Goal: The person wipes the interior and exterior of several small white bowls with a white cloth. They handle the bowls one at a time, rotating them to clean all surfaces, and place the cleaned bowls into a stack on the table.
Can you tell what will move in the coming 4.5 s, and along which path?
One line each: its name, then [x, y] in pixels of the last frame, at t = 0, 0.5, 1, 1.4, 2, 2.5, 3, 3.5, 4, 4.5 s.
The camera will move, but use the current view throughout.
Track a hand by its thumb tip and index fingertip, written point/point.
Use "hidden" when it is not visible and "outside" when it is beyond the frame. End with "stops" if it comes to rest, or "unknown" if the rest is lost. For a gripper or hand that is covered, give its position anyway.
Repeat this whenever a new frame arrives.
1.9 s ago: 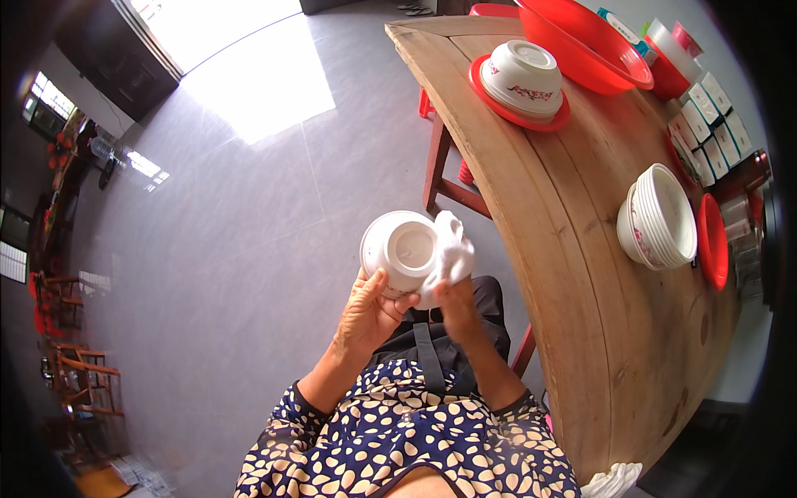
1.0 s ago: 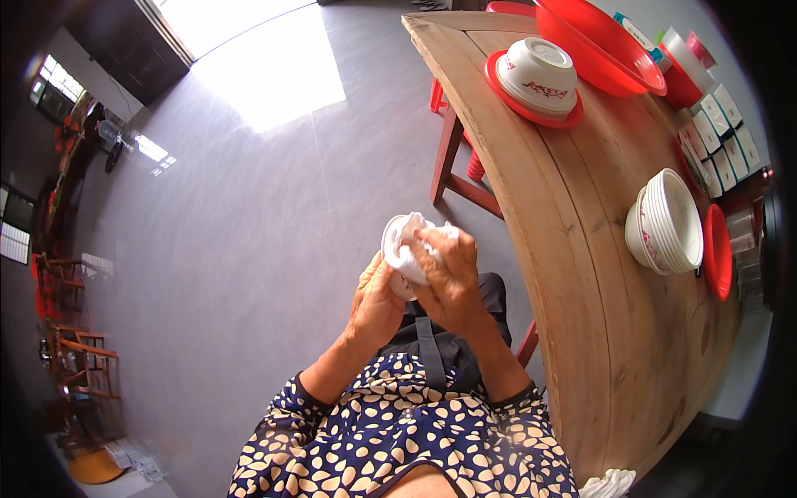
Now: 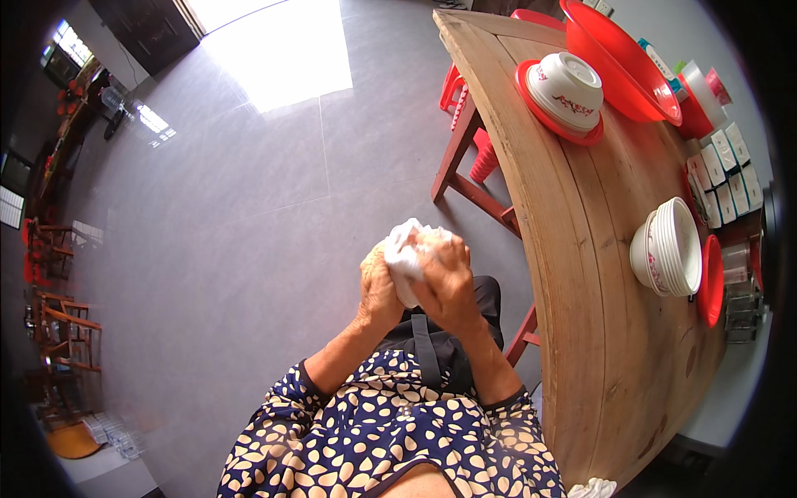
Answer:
small white bowl with red pattern: [407, 274] [408, 268] [406, 258] [400, 240] [431, 247] [423, 253] [394, 240] [406, 245] [415, 265] [429, 267]
white wiping cloth: [412, 247] [425, 239] [448, 247] [419, 286] [469, 272] [465, 286] [475, 266] [430, 266] [464, 264] [419, 292]
left hand: [385, 240]/[407, 236] [398, 236]/[417, 232] [372, 231]/[398, 229] [359, 220]/[389, 214] [382, 236]/[400, 233] [438, 280]/[410, 220] [410, 257]/[374, 208] [400, 246]/[389, 223] [380, 250]/[426, 241] [412, 272]/[423, 239]
right hand: [412, 274]/[414, 260] [424, 256]/[427, 234] [454, 243]/[443, 239] [410, 296]/[423, 272] [461, 270]/[453, 263] [445, 287]/[441, 284] [467, 266]/[466, 262] [429, 280]/[431, 263] [463, 272]/[465, 255] [417, 307]/[414, 292]

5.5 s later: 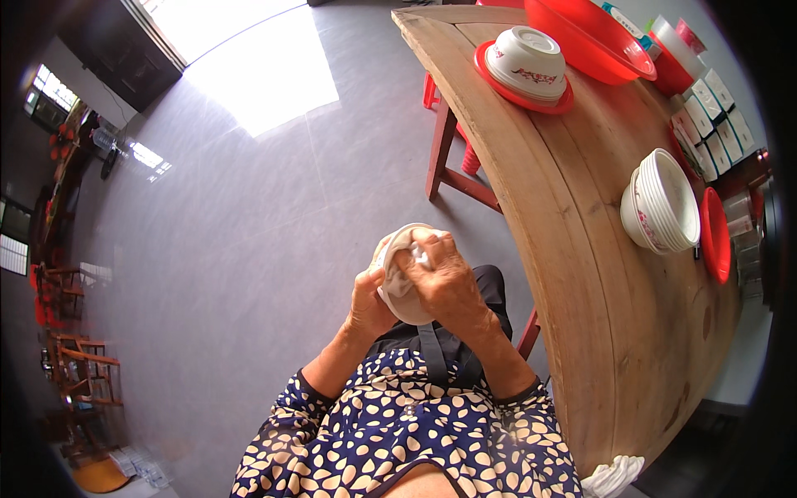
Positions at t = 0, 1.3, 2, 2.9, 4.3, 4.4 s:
small white bowl with red pattern: [408, 274] [407, 262] [395, 253] [392, 231] [517, 86] [527, 74]
white wiping cloth: [405, 263] [418, 297] [448, 264] [602, 255] [618, 326] [618, 326]
left hand: [372, 262]/[412, 242] [402, 276]/[406, 226] [361, 255]/[380, 215] [336, 223]/[384, 198] [468, 123]/[441, 40] [481, 88]/[460, 36]
right hand: [417, 275]/[399, 250] [426, 306]/[405, 298] [461, 286]/[459, 271] [583, 289]/[607, 267] [556, 142]/[534, 129] [573, 121]/[548, 113]

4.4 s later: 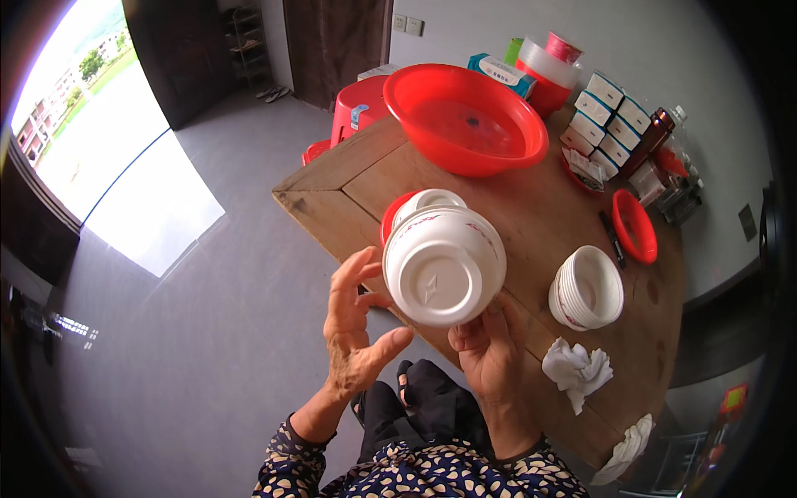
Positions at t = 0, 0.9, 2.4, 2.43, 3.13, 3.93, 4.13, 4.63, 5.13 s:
small white bowl with red pattern: [443, 265] [434, 232] [436, 221] stops
white wiping cloth: [577, 370] [577, 370] [577, 370] [577, 370] [534, 354] [469, 357] [464, 357] [514, 302] [492, 300]
small white bowl with red pattern: [594, 285] [594, 285] [572, 292] [564, 297] [481, 326] [467, 368] [489, 358] [546, 305] [522, 303]
left hand: [420, 335]/[368, 254] [423, 266]/[392, 225] [535, 275]/[532, 268] [526, 275]/[527, 271] [431, 292]/[470, 294] [430, 368]/[456, 310] [461, 384]/[471, 303] [527, 331]/[508, 267] [479, 292]/[491, 272]
right hand: [497, 299]/[474, 300] [458, 272]/[459, 261] [603, 315]/[599, 328] [596, 320]/[591, 332] [540, 366]/[553, 350] [481, 382]/[483, 354] [468, 376]/[475, 346] [504, 320]/[514, 284] [509, 309]/[519, 274]

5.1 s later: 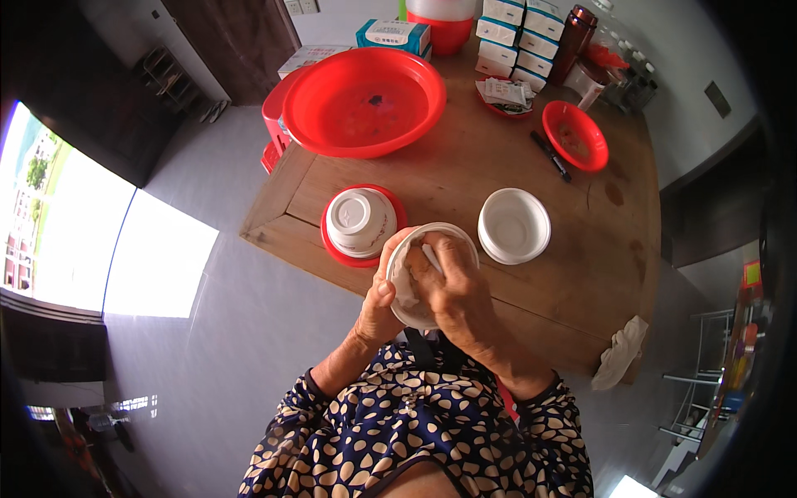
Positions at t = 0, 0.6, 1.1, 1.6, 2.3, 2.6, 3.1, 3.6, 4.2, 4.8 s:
white wiping cloth: [415, 270] [370, 277] [336, 325] [350, 312] [341, 332] [363, 322] [340, 358] [335, 384] [341, 333] [340, 307]
small white bowl with red pattern: [430, 273] [385, 291] [365, 311] [362, 327] [372, 348] [367, 334] [359, 318] [350, 320] [354, 321] [356, 314]
left hand: [382, 282]/[412, 245] [333, 284]/[383, 261] [314, 303]/[366, 272] [319, 320]/[364, 279] [333, 318]/[385, 305] [338, 333]/[365, 284] [326, 325]/[360, 271] [306, 322]/[349, 276] [322, 294]/[362, 278] [313, 279]/[362, 279]
right hand: [424, 278]/[418, 253] [379, 302]/[367, 276] [340, 338]/[333, 322] [369, 331]/[368, 316] [357, 330]/[348, 317] [386, 317]/[382, 306] [342, 369]/[340, 345] [334, 368]/[326, 348] [361, 332]/[355, 310] [350, 319]/[349, 297]

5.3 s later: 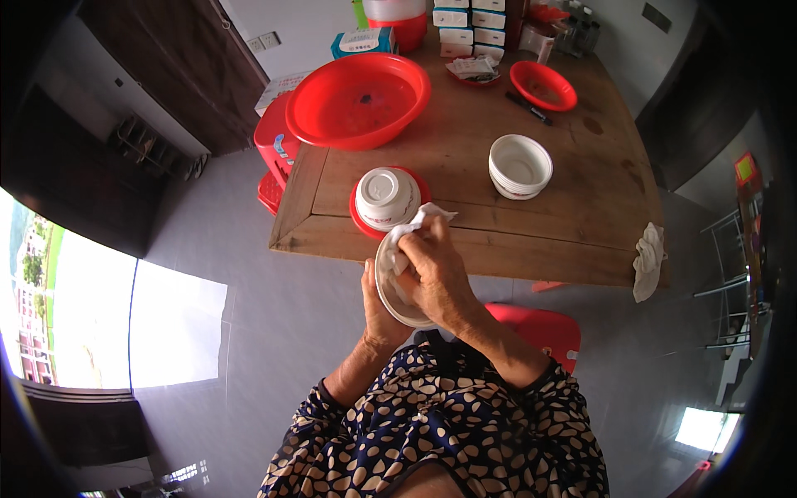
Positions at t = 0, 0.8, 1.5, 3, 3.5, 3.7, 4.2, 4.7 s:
white wiping cloth: [410, 234] [417, 247] [437, 297] [458, 231] [412, 263] [423, 250] [417, 254] [436, 256]
small white bowl with red pattern: [406, 279] [412, 282] [392, 265] [437, 252] [423, 245] [417, 257] [413, 274] [426, 285]
left hand: [362, 260]/[403, 239] [361, 273]/[397, 243] [342, 258]/[386, 236] [437, 287]/[442, 274] [414, 278]/[416, 249] [419, 283]/[426, 266] [415, 293]/[424, 280] [426, 301]/[436, 278]
right hand: [398, 270]/[398, 243] [411, 273]/[418, 248] [437, 332]/[433, 306] [447, 238]/[451, 219] [416, 286]/[405, 262] [429, 264]/[418, 241] [426, 271]/[417, 251] [446, 262]/[433, 247]

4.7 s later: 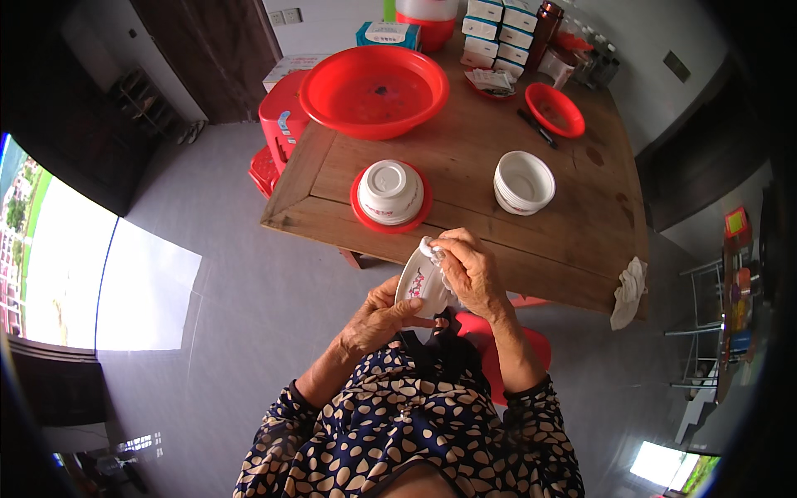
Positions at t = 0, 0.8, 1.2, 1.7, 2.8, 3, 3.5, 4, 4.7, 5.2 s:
white wiping cloth: [435, 255] [439, 263] [416, 250] [451, 262] [430, 255] [438, 245] [441, 265] [452, 227] [443, 219] [431, 278]
small white bowl with red pattern: [421, 283] [428, 282] [418, 273] [410, 254] [421, 261] [421, 261] [427, 241] [418, 256] [415, 251] [411, 233]
left hand: [419, 299]/[431, 278] [424, 305]/[431, 294] [414, 286]/[425, 265] [367, 241]/[402, 225] [409, 253]/[422, 237] [409, 252]/[420, 235] [376, 231]/[408, 215] [369, 236]/[403, 232] [361, 228]/[395, 223] [359, 225]/[394, 211]
right hand: [443, 263]/[433, 246] [442, 262]/[435, 250] [430, 255]/[419, 241] [457, 260]/[456, 235] [438, 261]/[431, 240] [448, 245]/[438, 228] [433, 282]/[431, 269] [461, 236]/[453, 216] [454, 232]/[448, 212] [423, 292]/[429, 270]

